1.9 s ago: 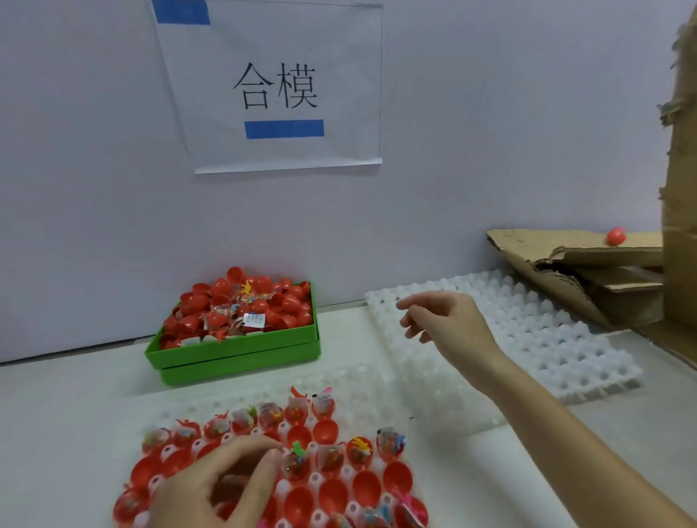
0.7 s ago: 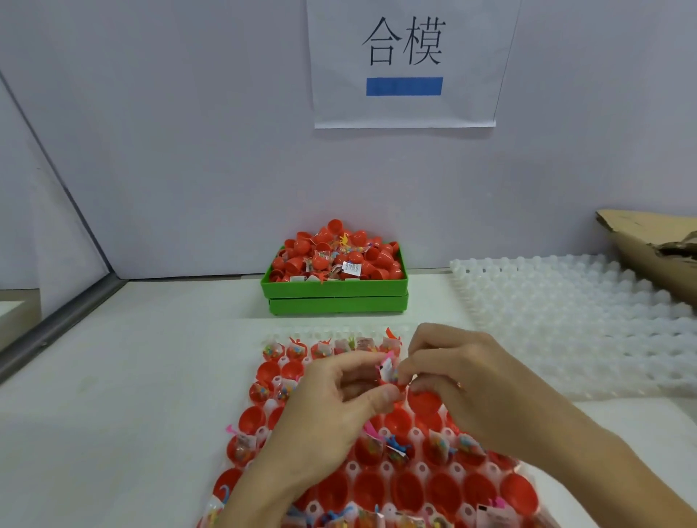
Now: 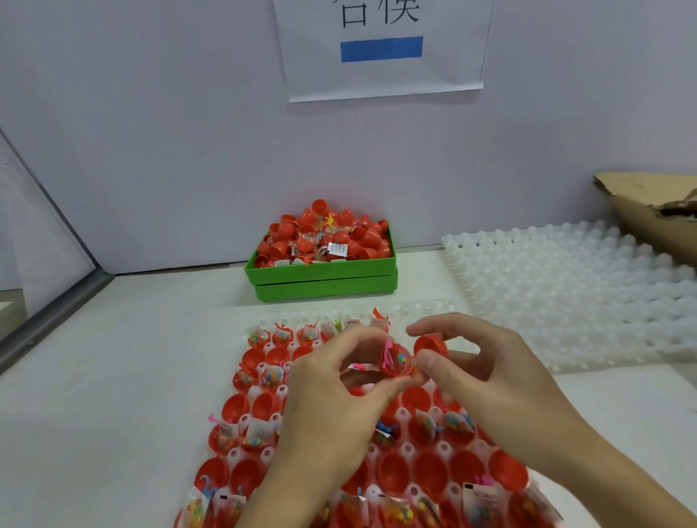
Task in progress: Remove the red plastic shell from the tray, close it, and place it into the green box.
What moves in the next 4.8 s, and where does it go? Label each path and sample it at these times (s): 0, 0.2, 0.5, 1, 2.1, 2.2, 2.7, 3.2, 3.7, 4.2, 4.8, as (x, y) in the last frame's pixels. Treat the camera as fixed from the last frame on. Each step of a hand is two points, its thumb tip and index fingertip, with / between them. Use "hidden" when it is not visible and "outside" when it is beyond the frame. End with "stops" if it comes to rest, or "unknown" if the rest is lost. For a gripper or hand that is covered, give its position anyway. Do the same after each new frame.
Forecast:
left hand: (420, 380)/(406, 343) (418, 381)/(409, 339) (417, 373)/(404, 357) (407, 368)/(408, 351) (410, 369)/(416, 333) (414, 371)/(418, 337) (400, 365)/(407, 329) (403, 369)/(398, 316) (408, 374)/(406, 340) (406, 371)/(408, 341) (402, 370)/(406, 345)
right hand: (414, 355)/(404, 337) (420, 348)/(414, 339) (420, 344)/(414, 339) (434, 338)/(410, 323) (415, 366)/(411, 335) (413, 367)/(410, 334) (408, 382)/(404, 343) (414, 367)/(411, 333) (416, 367)/(404, 340) (417, 366)/(406, 349) (378, 383)/(377, 349)

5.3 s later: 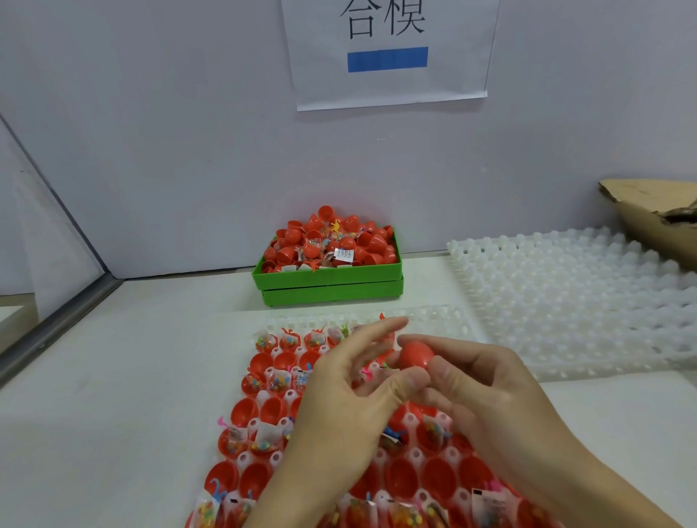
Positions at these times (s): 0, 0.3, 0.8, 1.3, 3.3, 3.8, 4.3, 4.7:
red plastic egg shell with pink toy: (415, 357) (416, 363) (421, 365) (418, 358) (420, 361) (648, 233) outside hidden
left hand: (431, 371)/(420, 323) (427, 385)/(424, 340) (428, 383)/(430, 344) (418, 373)/(436, 341) (420, 374)/(396, 337) unknown
right hand: (421, 353)/(398, 333) (413, 361)/(385, 344) (417, 369)/(391, 352) (405, 369)/(389, 340) (407, 382)/(392, 342) unknown

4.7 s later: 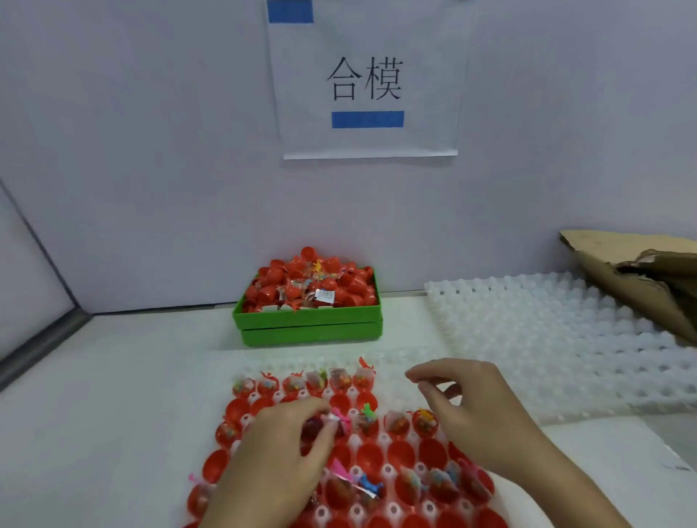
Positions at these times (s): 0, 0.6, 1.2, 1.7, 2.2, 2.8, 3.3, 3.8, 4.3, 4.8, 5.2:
red plastic egg shell with red toy: (365, 391) (360, 393) (377, 397) (374, 415) (387, 414) (387, 416) (388, 414) (389, 417) (389, 412) (386, 408) (387, 406)
left hand: (347, 414)/(354, 403) (336, 403)/(343, 376) (344, 393)/(343, 375) (379, 437)/(364, 393) (389, 433)/(385, 394) (392, 432)/(384, 401) (385, 428)/(377, 406) (385, 426)/(383, 404) (386, 425)/(375, 413) (387, 421)/(375, 405) (384, 417)/(386, 394)
right hand: (421, 384)/(398, 379) (361, 379)/(349, 379) (387, 380)/(371, 386) (398, 390)/(386, 356) (371, 420)/(365, 402) (374, 415)/(368, 399) (380, 406)/(372, 395) (376, 408)/(372, 402) (386, 396)/(380, 400) (386, 430)/(386, 394) (386, 428)/(386, 389)

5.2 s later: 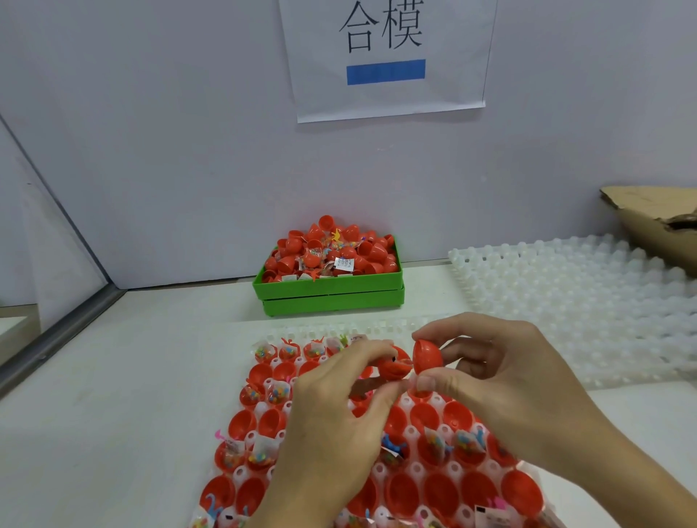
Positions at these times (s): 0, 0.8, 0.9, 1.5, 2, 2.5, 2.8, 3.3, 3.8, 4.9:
red plastic egg shell with red toy: (412, 360) (412, 361) (411, 360) (410, 359) (410, 363) (402, 364) (403, 367) (402, 370) (398, 370) (396, 362)
left hand: (408, 375)/(411, 350) (403, 375)/(410, 349) (406, 373)/(405, 340) (404, 380)/(416, 344) (404, 380)/(416, 346) (384, 373)/(403, 339) (381, 377)/(406, 342) (377, 376)/(402, 343) (399, 382)/(396, 343) (408, 380)/(394, 323)
right hand: (411, 384)/(411, 345) (405, 392)/(409, 351) (405, 390)/(409, 348) (413, 374)/(412, 341) (410, 378)/(417, 351) (406, 377)/(409, 362) (408, 379)/(409, 364) (408, 381)/(408, 367) (381, 388)/(370, 362) (407, 367)/(384, 337)

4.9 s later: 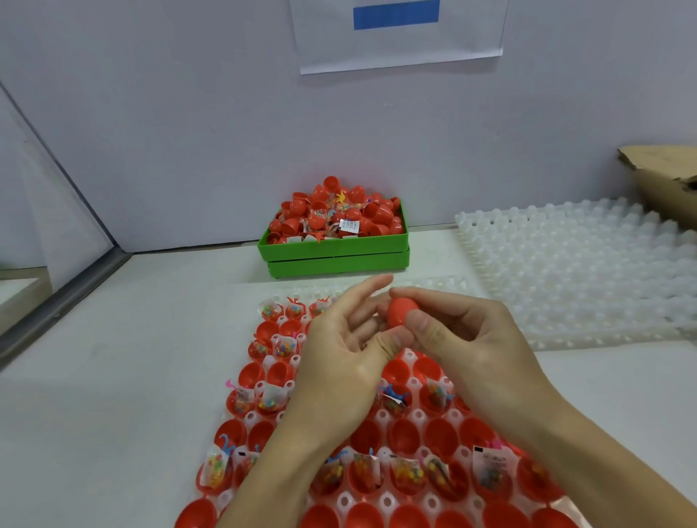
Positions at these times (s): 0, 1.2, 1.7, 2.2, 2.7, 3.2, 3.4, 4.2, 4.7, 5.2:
red plastic egg shell with red toy: (401, 314) (355, 294) (387, 310) (401, 323) (392, 317) (398, 327) (395, 331) (400, 317) (406, 315) (407, 320)
left hand: (413, 330)/(399, 277) (343, 288)/(386, 298) (388, 313)/(391, 300) (409, 327)/(418, 305) (411, 325)/(401, 311) (401, 305)/(419, 312) (391, 315)/(415, 313) (389, 315)/(390, 301) (405, 329)/(410, 296) (408, 333)/(412, 296)
right hand: (412, 317)/(390, 290) (408, 327)/(400, 303) (410, 315)/(405, 299) (419, 329)/(406, 314) (372, 339)/(367, 311) (389, 350)/(376, 305) (388, 357)/(375, 304) (385, 352)/(387, 284) (408, 342)/(417, 304) (416, 331)/(406, 305)

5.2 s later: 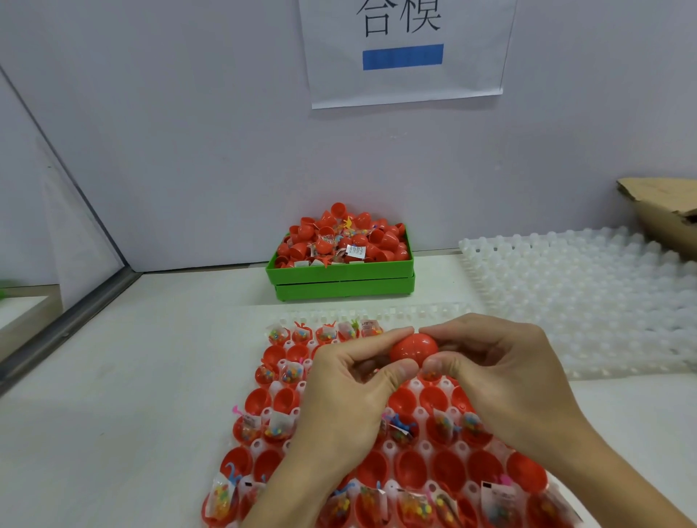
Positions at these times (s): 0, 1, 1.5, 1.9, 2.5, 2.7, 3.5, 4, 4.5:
red plastic egg shell with red toy: (414, 351) (417, 352) (409, 343) (415, 336) (413, 344) (413, 345) (413, 352) (412, 355) (412, 358)
left hand: (416, 363)/(420, 328) (416, 375)/(413, 333) (417, 354)/(419, 314) (399, 337)/(412, 310) (410, 354)/(414, 324) (409, 355)/(414, 326) (407, 360)/(403, 328) (440, 379)/(422, 331) (413, 356)/(427, 330)
right hand: (423, 361)/(414, 336) (394, 368)/(394, 354) (416, 333)/(387, 325) (427, 349)/(419, 324) (421, 354)/(421, 337) (420, 356)/(420, 339) (395, 369)/(389, 347) (410, 362)/(394, 340) (404, 367)/(385, 345)

